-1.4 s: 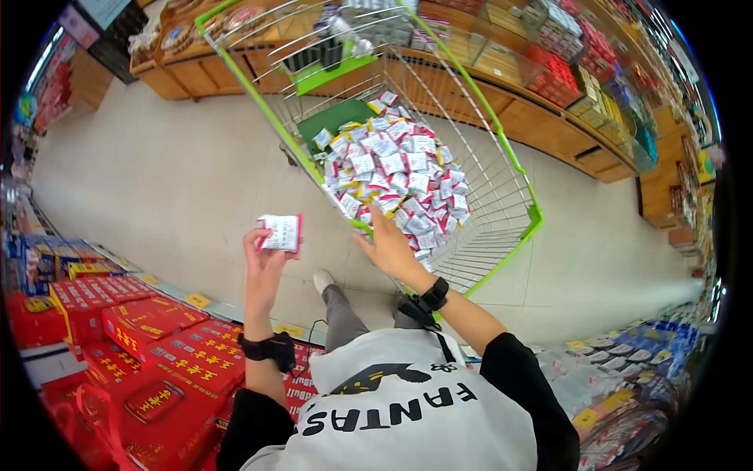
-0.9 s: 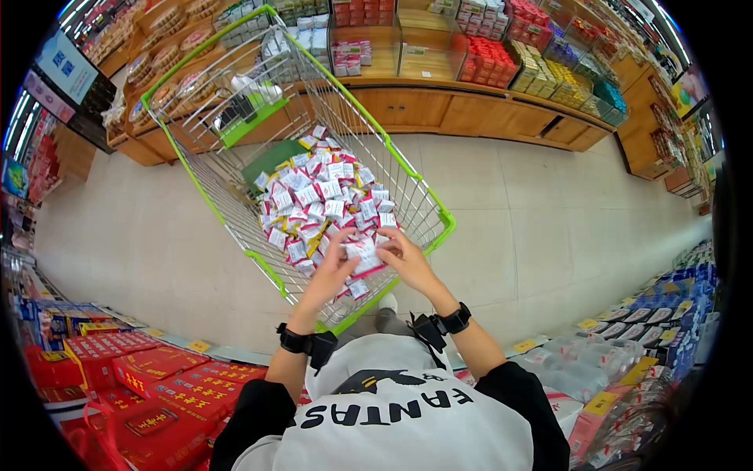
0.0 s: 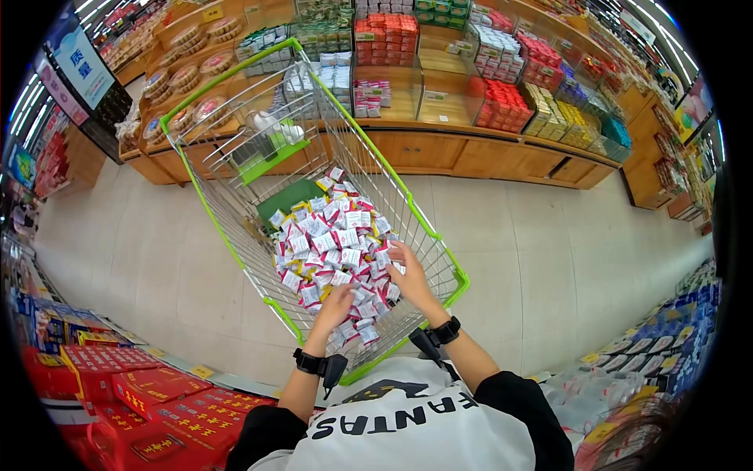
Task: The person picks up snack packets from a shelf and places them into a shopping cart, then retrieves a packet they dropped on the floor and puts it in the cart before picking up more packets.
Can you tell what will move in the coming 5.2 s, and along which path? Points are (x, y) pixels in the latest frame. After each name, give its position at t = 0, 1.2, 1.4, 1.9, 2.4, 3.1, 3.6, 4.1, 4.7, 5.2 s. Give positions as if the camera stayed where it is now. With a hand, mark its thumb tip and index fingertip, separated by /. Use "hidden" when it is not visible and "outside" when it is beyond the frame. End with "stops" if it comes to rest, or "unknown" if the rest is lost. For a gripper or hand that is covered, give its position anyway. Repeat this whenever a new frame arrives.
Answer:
green-trimmed wire shopping cart: (315, 215) (306, 200) (301, 196) (306, 206) (315, 183) (286, 174) (282, 184) (284, 192) (278, 191) (277, 196)
left hand: (352, 292)/(349, 280) (422, 223)/(399, 224) (422, 222)/(403, 226) (421, 229)/(407, 241) (431, 216)/(410, 220) (342, 134)/(331, 134) (347, 135)/(341, 141) (351, 130)/(342, 137) (347, 133)/(337, 141) (345, 152)/(338, 160)
right hand: (388, 264)/(394, 241) (472, 217)/(464, 216) (461, 211)/(452, 210) (442, 204)/(433, 207) (425, 140)/(418, 144) (385, 114)/(379, 117) (322, 83)/(316, 74) (304, 78)/(301, 76) (297, 83)/(297, 82) (294, 91)/(294, 91)

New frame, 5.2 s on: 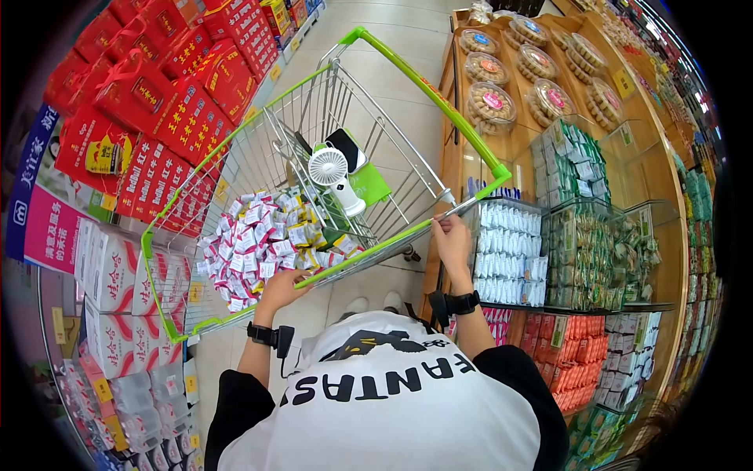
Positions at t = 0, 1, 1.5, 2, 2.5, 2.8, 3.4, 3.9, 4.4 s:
green-trimmed wire shopping cart: (308, 198) (297, 209) stops
left hand: (312, 285)/(308, 274) (303, 286)/(298, 277) (305, 287)/(300, 275) (311, 286)/(305, 276) (314, 287)/(308, 278) (317, 288)/(309, 278) (316, 288)/(309, 277) (319, 292)/(312, 279) (367, 292)/(374, 283)
right hand: (436, 219)/(439, 218) (429, 222)/(429, 220) (430, 225)/(431, 222) (455, 240)/(460, 220) unknown

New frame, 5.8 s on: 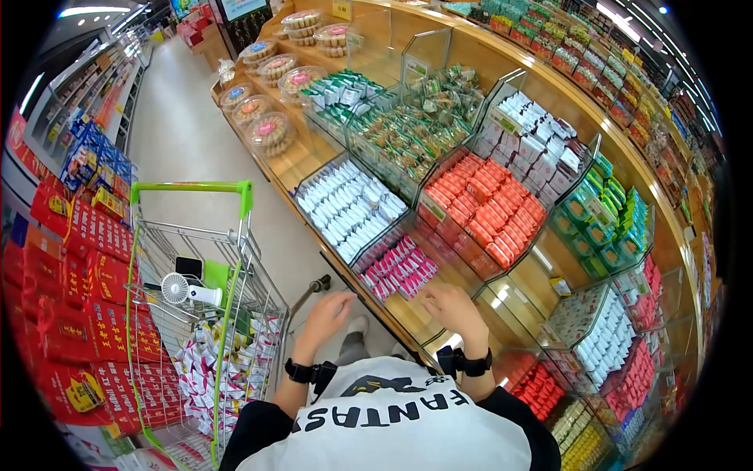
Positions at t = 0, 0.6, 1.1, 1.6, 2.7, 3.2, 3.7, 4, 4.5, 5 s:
white and pink snack packet: hidden hidden hidden hidden hidden hidden (411, 284) (406, 272) (385, 258) (361, 262)
left hand: (346, 301)/(350, 293) (360, 262)/(366, 257) (381, 280)/(386, 280) (377, 278)/(383, 277) (366, 273)/(373, 271) (366, 279)/(371, 277) (371, 280)/(375, 278) (377, 272)/(381, 268) (375, 266)/(375, 246) (356, 275)/(349, 244)
right hand: (425, 301)/(424, 290) (462, 282)/(468, 276) (412, 289)/(414, 291) (407, 295)/(410, 295) (393, 307)/(394, 293) (400, 301)/(404, 300) (411, 282)/(409, 279) (412, 274)/(409, 268) (394, 267)/(391, 257) (378, 279)/(373, 273)

